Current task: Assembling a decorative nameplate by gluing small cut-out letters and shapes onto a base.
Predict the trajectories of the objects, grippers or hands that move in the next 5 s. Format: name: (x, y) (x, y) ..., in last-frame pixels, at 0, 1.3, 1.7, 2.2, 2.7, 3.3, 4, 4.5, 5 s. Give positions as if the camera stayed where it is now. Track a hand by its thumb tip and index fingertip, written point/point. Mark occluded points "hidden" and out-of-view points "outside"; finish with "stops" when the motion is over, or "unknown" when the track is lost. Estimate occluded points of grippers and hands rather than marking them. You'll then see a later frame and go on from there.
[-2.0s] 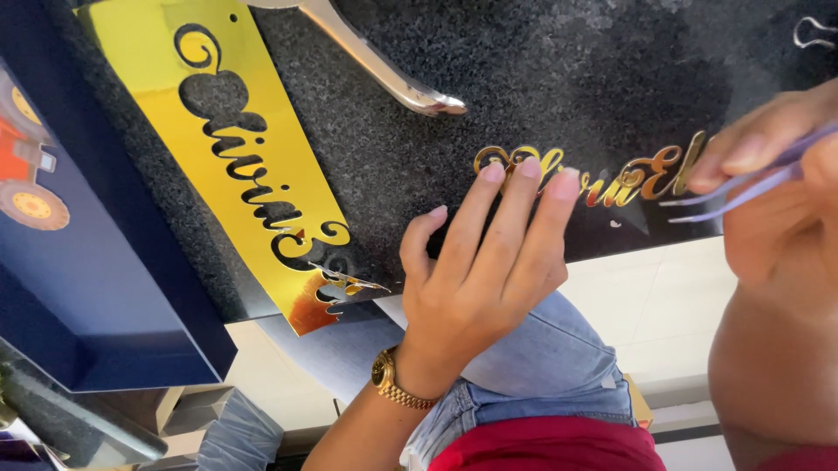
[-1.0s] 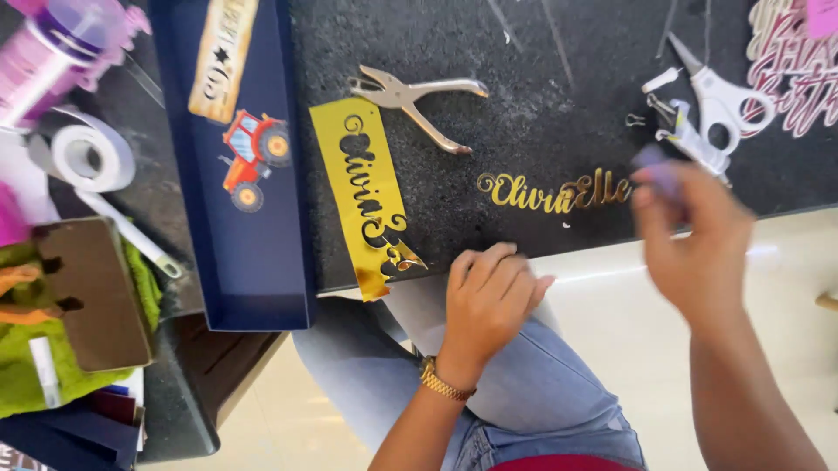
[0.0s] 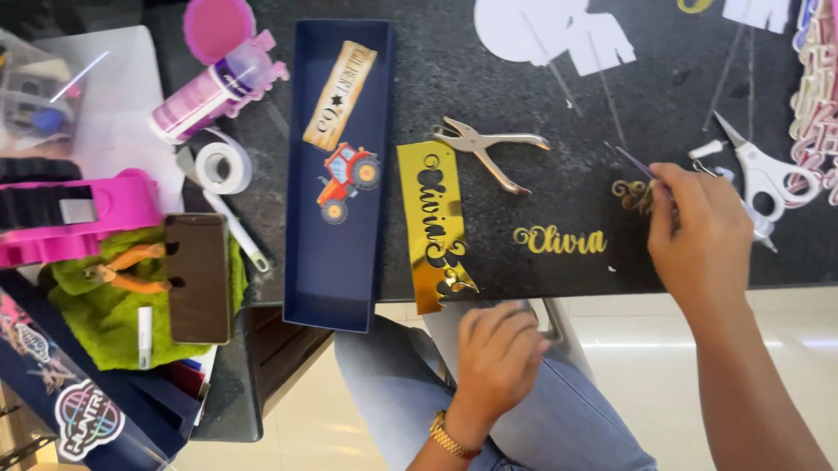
purple tweezers: (642, 167) (617, 150) stops
gold foil sheet with letter holes: (435, 222) (459, 192) (449, 194) (360, 202) (357, 191) (352, 194) (426, 199) stops
metal hole punch: (484, 147) (507, 156) (493, 163) (394, 169) (381, 158) (412, 128) (500, 110) stops
left hand: (543, 339)/(537, 337) (452, 215)/(422, 176) (440, 217)/(409, 178) (365, 226)/(311, 198) (365, 214)/(307, 188) (353, 223)/(292, 197) (422, 251)/(418, 226) (413, 247)/(410, 224) (413, 250)/(410, 224)
right hand: (665, 186)/(656, 168) (501, 163)/(505, 195) (486, 176)/(502, 207) (389, 184)/(432, 190) (380, 168)/(405, 179) (407, 145)/(435, 165) (321, 60)/(301, 44) (319, 52)/(307, 37) (321, 44)/(298, 33)

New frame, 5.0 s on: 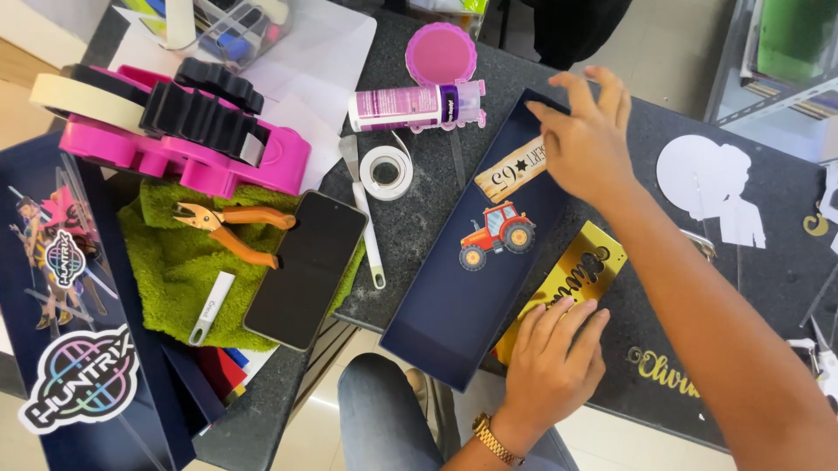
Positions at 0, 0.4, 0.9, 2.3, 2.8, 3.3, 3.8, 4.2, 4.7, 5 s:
purple tweezers: (731, 313) (731, 313) (731, 313) (731, 313) (731, 313) (731, 313) (731, 313) (758, 303) outside outside
left hand: (592, 339)/(605, 315) (589, 339)/(603, 318) (588, 339)/(603, 323) outside outside outside outside outside outside outside
right hand: (552, 123)/(533, 104) (554, 117)/(535, 108) (545, 122)/(528, 104) outside outside outside (833, 442)/(830, 424) (785, 332)/(773, 325) outside outside

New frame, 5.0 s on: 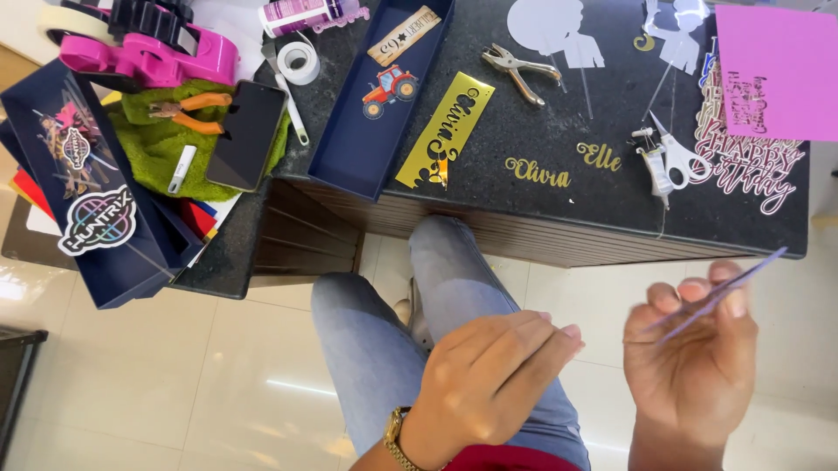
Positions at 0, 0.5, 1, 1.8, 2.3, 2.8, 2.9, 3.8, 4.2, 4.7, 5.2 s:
purple tweezers: (717, 296) (706, 346) (680, 406) (663, 358) (705, 411) (702, 410) (702, 409) (700, 398) (701, 397) (699, 395) (677, 387)
left hand: (560, 341)/(572, 335) (563, 374)/(578, 362) (576, 402)/(574, 393) (565, 400)/(557, 388) (564, 408)/(575, 398) (564, 404)/(573, 396) (563, 403)/(571, 394) (572, 409)/(570, 397) (568, 408)/(575, 401) (571, 410)/(578, 406) (600, 397)/(600, 348)
right hand: (730, 295)/(719, 279) (723, 360)/(721, 340) (697, 406)/(705, 427) (672, 364)/(685, 343) (709, 403)/(739, 400) (711, 405)/(739, 401) (711, 403)/(739, 399) (706, 387)/(724, 390) (708, 386)/(725, 387) (704, 381)/(713, 384) (691, 383)/(716, 383)

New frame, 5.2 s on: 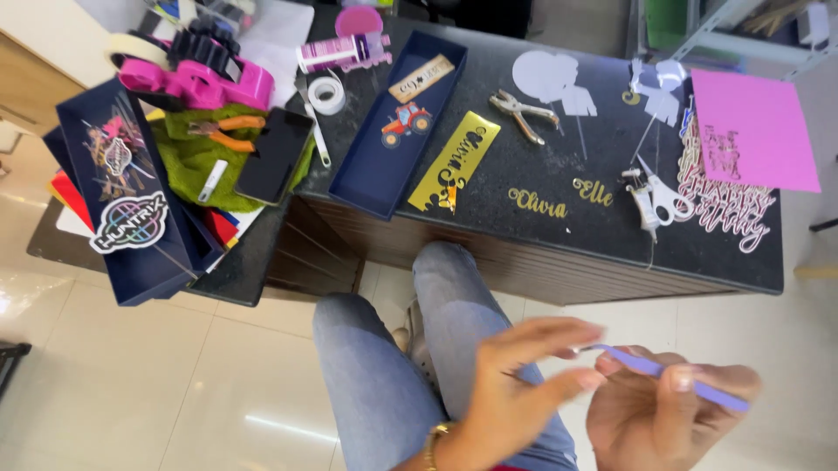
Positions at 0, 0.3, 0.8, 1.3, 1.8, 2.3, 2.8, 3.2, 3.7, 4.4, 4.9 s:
purple tweezers: (665, 374) (619, 352) (539, 307) (587, 306) (613, 364) (619, 376) (623, 381) (625, 383) (445, 366) (527, 300) (562, 272)
glue tube with binder clip: (643, 203) (643, 203) (651, 196) (688, 198) (748, 372) (751, 384) (762, 383) (739, 406) (625, 332) (644, 200) (649, 207)
tiny punched gold dot: (577, 349) (549, 308) (528, 255) (587, 287) (617, 346) (626, 358) (628, 362) (628, 361) hidden hidden hidden
left hand: (598, 374)/(598, 336) (576, 336)/(582, 319) (542, 284)/(550, 283) (588, 315)/(590, 322) (610, 375)/(609, 375) (618, 385)/(614, 387) (619, 393)/(621, 394) (618, 398)/(614, 409) (447, 325)/(451, 330) (520, 261)/(527, 269) (559, 248)/(559, 262)
right hand: (677, 371)/(698, 373) (627, 352)/(642, 365) (639, 210)/(671, 192) (671, 211)/(682, 200) (751, 402)/(750, 398) (756, 411)/(755, 380) (786, 410)/(770, 363) (740, 413)/(754, 395) (624, 344)/(633, 348) (657, 192)/(681, 178) (560, 280)/(549, 286)

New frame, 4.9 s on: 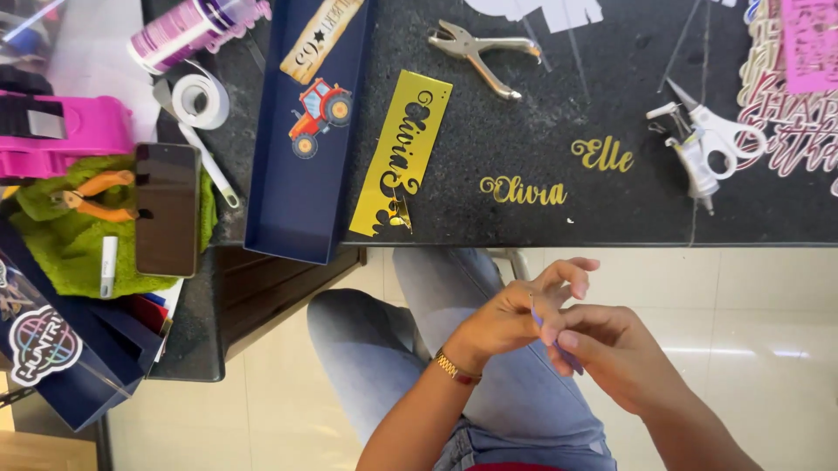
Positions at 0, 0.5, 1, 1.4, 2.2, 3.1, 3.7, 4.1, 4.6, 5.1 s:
purple tweezers: (557, 340) (607, 247) (583, 195) (582, 197) (578, 196) (580, 196) (586, 201) (584, 203) (585, 204) (683, 199)
left hand: (546, 330)/(548, 345) (532, 225)/(538, 208) (537, 186)/(538, 177) (535, 185)/(539, 178) (535, 185)/(542, 176) (538, 188)/(545, 175) stops
right hand: (558, 334)/(544, 342) (617, 248)/(614, 251) (602, 189)/(597, 193) (597, 190)/(597, 192) (593, 187)/(593, 193) (593, 189)/(591, 193) (601, 193)/(599, 195) (598, 196)/(597, 199) (599, 198)/(599, 201) (642, 228)/(644, 208)

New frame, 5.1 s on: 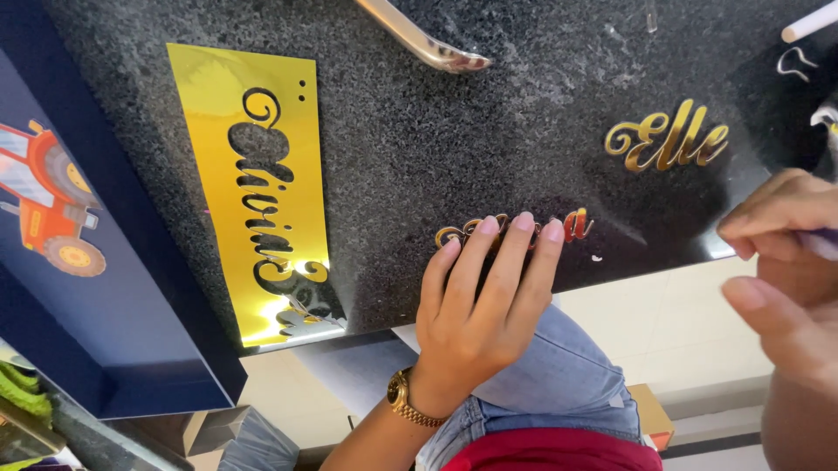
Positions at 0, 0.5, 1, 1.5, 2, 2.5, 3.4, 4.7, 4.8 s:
purple tweezers: (822, 235) (620, 319) (623, 321) (611, 269) (598, 255) (628, 284) (693, 170) hidden hidden
gold Elle cut-out: (668, 139) (668, 139) (668, 139) (668, 139) (668, 139) (668, 139) (618, 154) outside outside
gold Olivia cut-out: (515, 230) (515, 230) (515, 230) (526, 238) (518, 234) (525, 253) (513, 262) (473, 295) (474, 310)
left hand: (547, 249)/(556, 229) (539, 248)/(545, 235) (543, 258)/(545, 237) (524, 276)/(473, 241) (521, 286)/(493, 239) (514, 285)/(502, 242) (499, 294)/(470, 244) (452, 358)/(446, 341) (432, 402)/(446, 359)
right hand: (729, 286)/(729, 230) (591, 250)/(572, 236) (601, 254)/(572, 237) (582, 249)/(603, 195) (599, 253)/(585, 231) (592, 273)/(604, 242) (656, 192)/(676, 159) outside outside

